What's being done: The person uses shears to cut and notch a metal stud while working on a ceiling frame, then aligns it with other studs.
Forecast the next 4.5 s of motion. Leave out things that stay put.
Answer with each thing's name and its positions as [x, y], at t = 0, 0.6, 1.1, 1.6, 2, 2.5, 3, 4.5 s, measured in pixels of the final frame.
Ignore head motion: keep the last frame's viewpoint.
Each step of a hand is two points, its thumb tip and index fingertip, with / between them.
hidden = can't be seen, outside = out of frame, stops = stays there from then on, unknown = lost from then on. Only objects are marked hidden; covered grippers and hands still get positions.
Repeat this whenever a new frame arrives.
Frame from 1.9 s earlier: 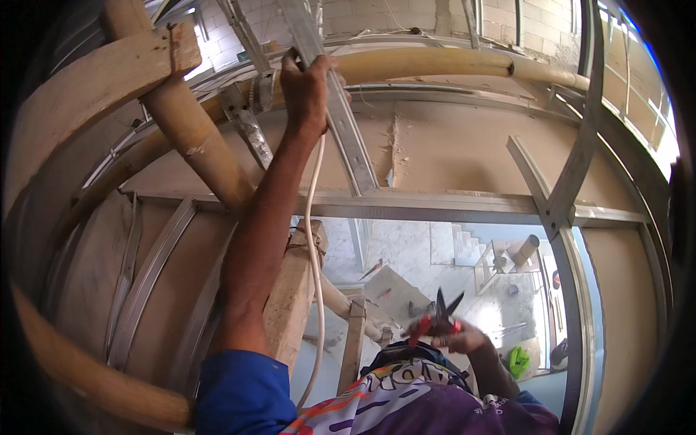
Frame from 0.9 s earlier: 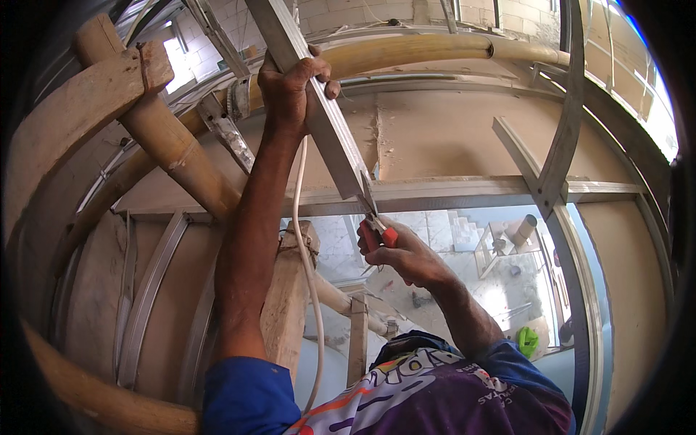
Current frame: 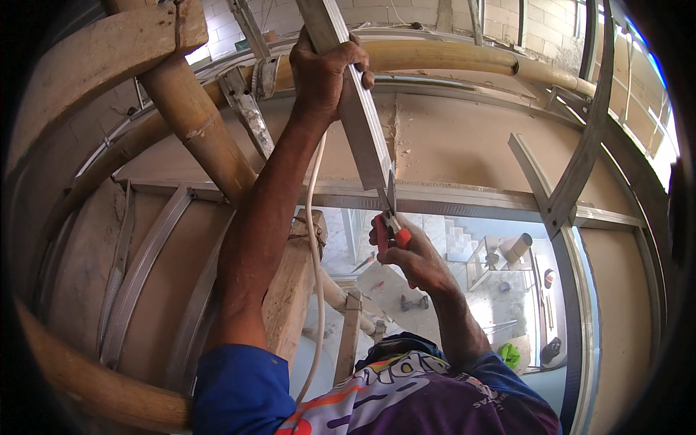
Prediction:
red-handled shears: [389, 216] [391, 214] [393, 212] [389, 216] [385, 226] [386, 230] [390, 217] [384, 212]
left hand: [362, 52]/[350, 35] [362, 55]/[351, 43] [363, 46]/[348, 33] [354, 48]/[340, 34] [352, 47]/[342, 30] [359, 50]/[354, 31] [374, 48]/[363, 32] [368, 45]/[301, 9]
right hand: [383, 258]/[376, 228] [383, 253]/[381, 226] [381, 249]/[381, 230] [377, 253]/[374, 236] [368, 260]/[372, 249] [370, 261]/[375, 257] [374, 248]/[373, 242] [377, 243]/[382, 219]

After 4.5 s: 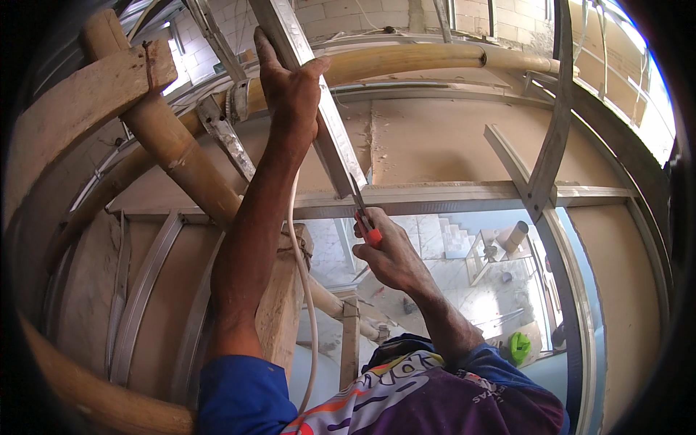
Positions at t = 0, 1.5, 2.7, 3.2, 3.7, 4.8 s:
silver metal stud: [315, 91] [318, 97] [317, 90] [319, 86] [290, 72] [299, 82]
red-handled shears: [364, 219] [361, 219] [363, 226] [367, 220] [364, 243] [364, 217]
left hand: [328, 61]/[263, 33] [335, 67]/[272, 31] [335, 67]/[270, 30] [352, 65]/[284, 39] [288, 38]/[295, 31] [319, 54]/[301, 46]
right hand: [360, 250]/[363, 226] [355, 253]/[353, 227] [350, 252]/[356, 252] [364, 239]/[370, 227] [357, 276]/[354, 252] [354, 251]/[356, 230]

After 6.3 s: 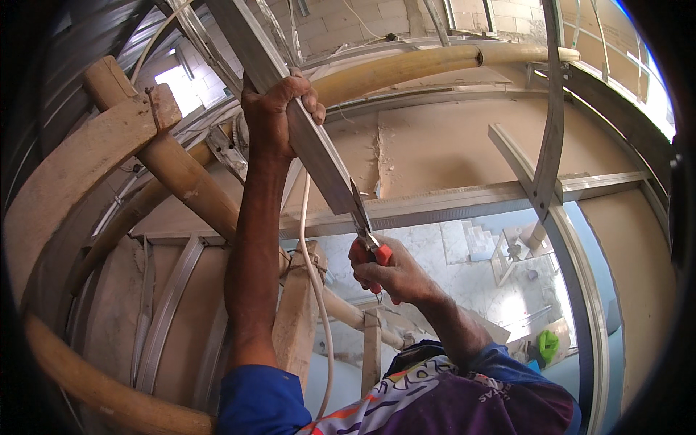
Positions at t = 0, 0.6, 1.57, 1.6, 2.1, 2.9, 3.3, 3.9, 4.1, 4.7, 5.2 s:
silver metal stud: [293, 109] [309, 112] [333, 105] [333, 105] [334, 111] [321, 105] [281, 103] [291, 104] [289, 105] [308, 112] [300, 112]
left hand: [303, 81]/[291, 68] [323, 87]/[301, 69] [349, 87]/[312, 59] [351, 86]/[309, 58] [356, 94]/[307, 66] [328, 85]/[316, 70] [297, 65]/[281, 54] [297, 76]/[293, 70] [297, 77]/[296, 73] [323, 88]/[324, 95] [309, 82]/[307, 87]
right hand: [359, 270]/[360, 263] [363, 270]/[361, 261] [369, 272]/[363, 271] [370, 271]/[363, 270] [367, 267]/[360, 265] [357, 256]/[363, 248] [360, 278]/[357, 260] [353, 272]/[353, 262] [355, 271]/[359, 263] stops

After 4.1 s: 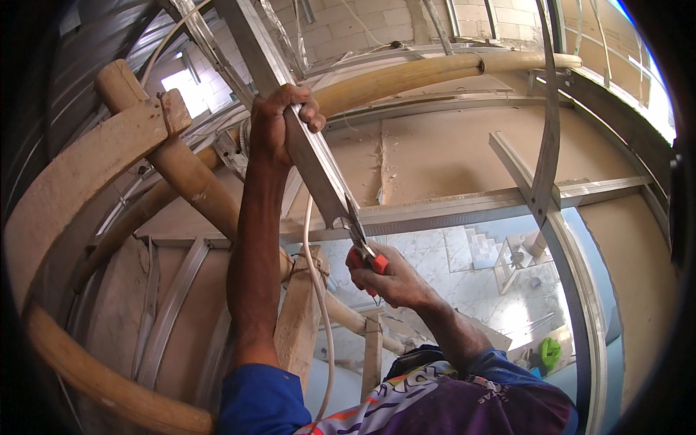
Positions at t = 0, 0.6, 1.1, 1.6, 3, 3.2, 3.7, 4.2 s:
silver metal stud: [294, 114] [312, 121] [304, 121] [300, 115] [285, 99] [286, 100] [285, 104] [288, 106]
red-handled shears: [362, 246] [363, 254] [367, 246] [369, 245] [402, 201] [400, 201] [411, 197] [401, 212]
left hand: [302, 87]/[301, 83] [327, 98]/[328, 105] [313, 93]/[312, 98] [312, 95]/[307, 87] [280, 71]/[285, 79] [280, 72]/[286, 80] [277, 75]/[283, 80] [282, 78]/[286, 85]
right hand: [355, 276]/[360, 269] [361, 281]/[362, 270] [360, 273]/[364, 268] [364, 269]/[368, 265] [414, 222]/[415, 182] [416, 219]/[416, 179] [422, 216]/[427, 177] [408, 228]/[407, 207]

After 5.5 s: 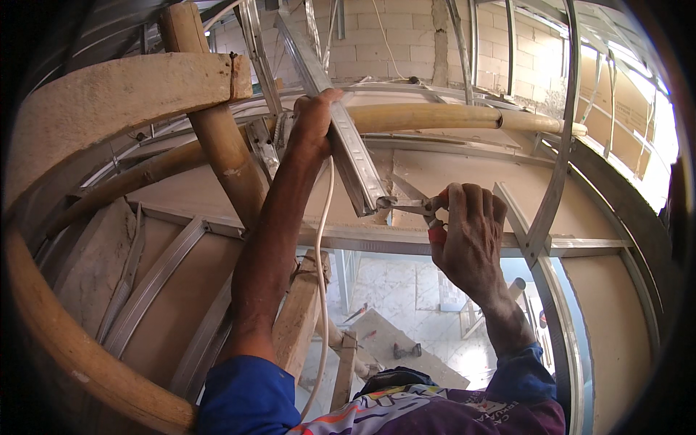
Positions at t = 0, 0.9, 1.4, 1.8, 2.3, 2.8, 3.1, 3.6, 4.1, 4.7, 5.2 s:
silver metal stud: [335, 114] [355, 117] [370, 123] [331, 115] [334, 109] [343, 114] [337, 114] [333, 110] [346, 119] [383, 142] [338, 110]
red-handled shears: [425, 208] [424, 220] [427, 222] [433, 235] [406, 237] [415, 239] [408, 254] [400, 255] [397, 248] [402, 262] [420, 262]
left hand: [341, 87]/[338, 94] [369, 97]/[356, 98] [395, 104]/[375, 101] [349, 88]/[336, 85] [353, 92]/[341, 88] [358, 94]/[347, 92] [347, 87]/[343, 75] [327, 82]/[352, 77] [333, 76]/[378, 92] [371, 90]/[417, 120] [336, 77]/[367, 76]
right hand: [441, 228]/[443, 200] [437, 226]/[426, 217] [440, 228]/[428, 222] [440, 252]/[447, 230] [400, 249]/[414, 234] [405, 252]/[417, 246] [397, 271]/[412, 249] [385, 269]/[401, 251] [403, 263]/[408, 237] [408, 268]/[400, 256] [407, 278]/[422, 252]

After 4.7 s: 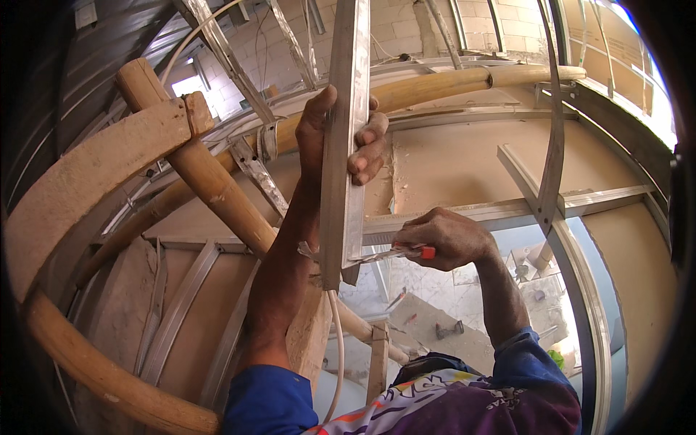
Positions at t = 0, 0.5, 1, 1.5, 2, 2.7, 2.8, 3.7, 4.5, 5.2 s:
silver metal stud: [346, 136] [299, 115] [302, 118] [310, 119] [306, 129] [301, 113] [308, 116] [326, 125] [339, 136] [338, 138]
red-handled shears: [403, 251] [423, 248] [394, 249] [389, 259] [426, 268] [419, 277] [415, 276] [417, 259] [431, 239] [436, 237]
left hand: [322, 86]/[375, 104] [285, 83]/[321, 71] [288, 93]/[311, 82] [297, 99]/[333, 78] [282, 103]/[342, 80] [289, 102]/[320, 106] [305, 110]/[328, 110] [323, 118]/[346, 114] [359, 138]/[357, 124] [358, 136]/[354, 126]
right hand: [411, 256]/[400, 246] [413, 266]/[423, 237] [388, 256]/[404, 228] [384, 271]/[386, 243] [413, 286]/[419, 256] [402, 298]/[397, 287] [400, 298]/[393, 282] [399, 271]/[392, 265] [410, 250]/[407, 246] [412, 250]/[412, 252]

